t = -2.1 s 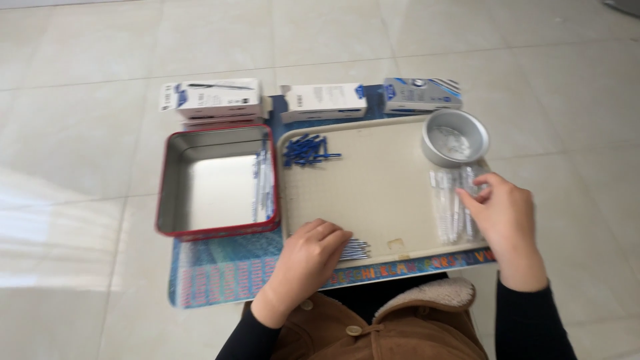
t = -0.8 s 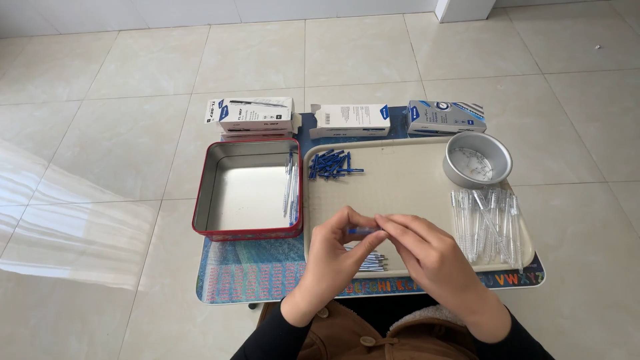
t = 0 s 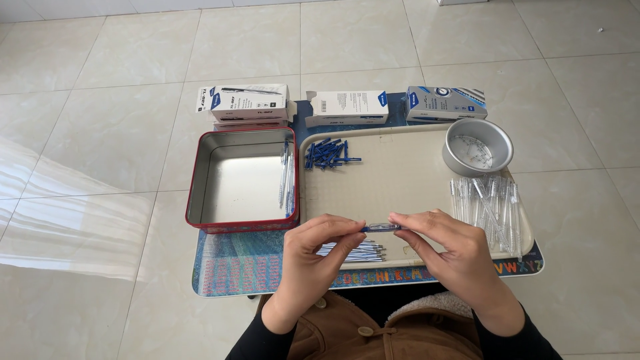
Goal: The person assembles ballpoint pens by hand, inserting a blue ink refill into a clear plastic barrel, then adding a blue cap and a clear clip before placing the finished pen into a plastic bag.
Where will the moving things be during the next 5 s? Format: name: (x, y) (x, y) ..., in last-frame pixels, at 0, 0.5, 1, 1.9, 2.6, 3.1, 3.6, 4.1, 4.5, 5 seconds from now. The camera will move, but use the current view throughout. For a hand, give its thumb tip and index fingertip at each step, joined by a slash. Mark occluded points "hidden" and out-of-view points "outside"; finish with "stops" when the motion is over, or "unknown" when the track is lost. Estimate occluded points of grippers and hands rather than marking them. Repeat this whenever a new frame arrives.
clear ballpoint pen barrel: (385, 228) (382, 225) (400, 213) (373, 222) (392, 244) (492, 154) (509, 195) hidden hidden hidden
clear ballpoint pen barrel: hidden hidden hidden hidden hidden hidden hidden (287, 173) (271, 148) (380, 159)
blue pen cap: hidden hidden (316, 187) (332, 174) stops
thin ink refill: hidden hidden hidden (351, 233) (371, 233) hidden hidden hidden hidden hidden
left hand: (364, 237)/(366, 228) (356, 227)/(352, 235) (308, 196)/(311, 191) (342, 241)/(353, 233) (347, 247)/(363, 222) (350, 243)/(353, 230) (357, 248)/(355, 233) (282, 179)/(269, 178) (274, 176)/(268, 175) (380, 185)/(375, 175)
right hand: (397, 239)/(390, 216) (394, 236)/(389, 219) (411, 222)/(402, 213) (390, 221)/(381, 224) (386, 240)/(379, 230) (488, 165)/(497, 181) (503, 205)/(513, 189) (464, 201)/(475, 186) (414, 216)/(413, 191) (377, 171)/(373, 159)

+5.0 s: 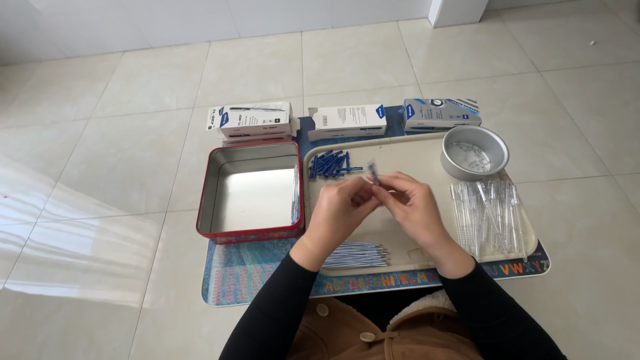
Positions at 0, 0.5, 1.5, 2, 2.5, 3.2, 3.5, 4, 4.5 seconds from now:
clear ballpoint pen barrel: (374, 176) (365, 208) (364, 208) (364, 206) (372, 200) (362, 212) (361, 214) (403, 199) (408, 231)
blue pen cap: hidden hidden hidden (344, 206) (340, 202) (327, 192) (321, 188) stops
left hand: (376, 201)/(370, 191) (346, 213)/(350, 203) (339, 208)/(342, 205) (333, 208)/(335, 204) (325, 205)/(330, 199) (325, 191)/(336, 178) (346, 214)/(363, 204) (339, 232)/(348, 225) (334, 230)/(345, 224)
right hand: (372, 188)/(368, 177) (378, 213)/(366, 205) (373, 213)/(362, 206) (376, 208)/(362, 202) (380, 203)/(365, 199) (377, 210)/(364, 209) (379, 209)/(368, 213) (418, 193)/(404, 195) (401, 222)/(394, 216)

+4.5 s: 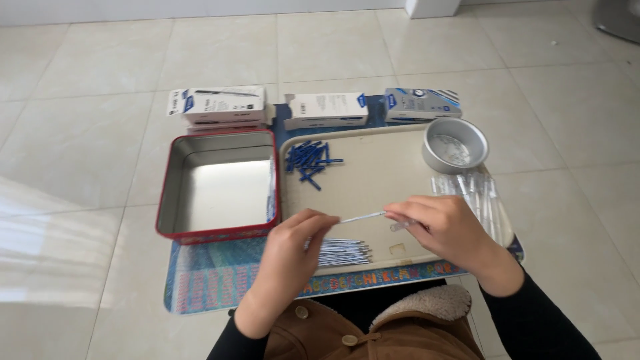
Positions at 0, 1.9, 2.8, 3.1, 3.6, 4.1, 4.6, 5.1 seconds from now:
clear ballpoint pen barrel: hidden hidden (276, 171) (267, 133) (347, 194) stops
thin ink refill: (360, 217) (339, 224) (339, 224) (339, 224) hidden hidden hidden hidden
right hand: (395, 216)/(388, 209) (442, 185)/(443, 172) (418, 209)/(416, 195) (407, 205)/(408, 189) (361, 200)/(354, 194) stops

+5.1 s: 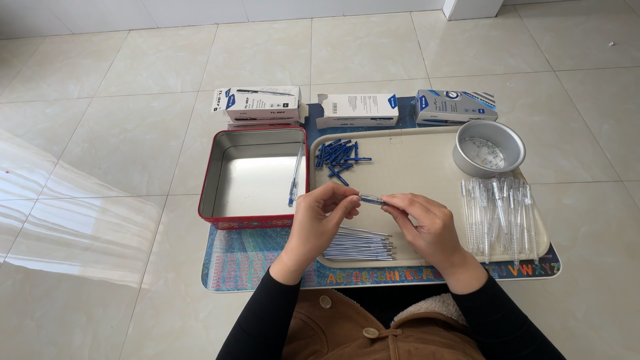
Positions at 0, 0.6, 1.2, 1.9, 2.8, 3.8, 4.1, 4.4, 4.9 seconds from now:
clear ballpoint pen barrel: (374, 200) (384, 196) (373, 208) (399, 202) (484, 147) hidden hidden hidden hidden
clear ballpoint pen barrel: (296, 176) (296, 176) (296, 176) (296, 176) (296, 176) (281, 175) (273, 162) (350, 222) (361, 232)
thin ink refill: hidden hidden hidden (342, 212) (358, 231) (335, 229) stops
left hand: (358, 201)/(361, 193) (327, 185)/(331, 185) (341, 192)/(357, 181) (338, 214)/(348, 204) (351, 229)/(353, 225) (279, 190)/(269, 188) (262, 187)/(260, 190) (325, 218)/(326, 216) (350, 237)/(351, 225)
right hand: (384, 204)/(378, 201) (393, 202)/(387, 193) (390, 203)/(382, 207) (396, 205)/(393, 190) (483, 156)/(492, 152) (465, 195)/(477, 198) (410, 214)/(416, 207) (373, 231)/(374, 210) (379, 241)/(374, 224)

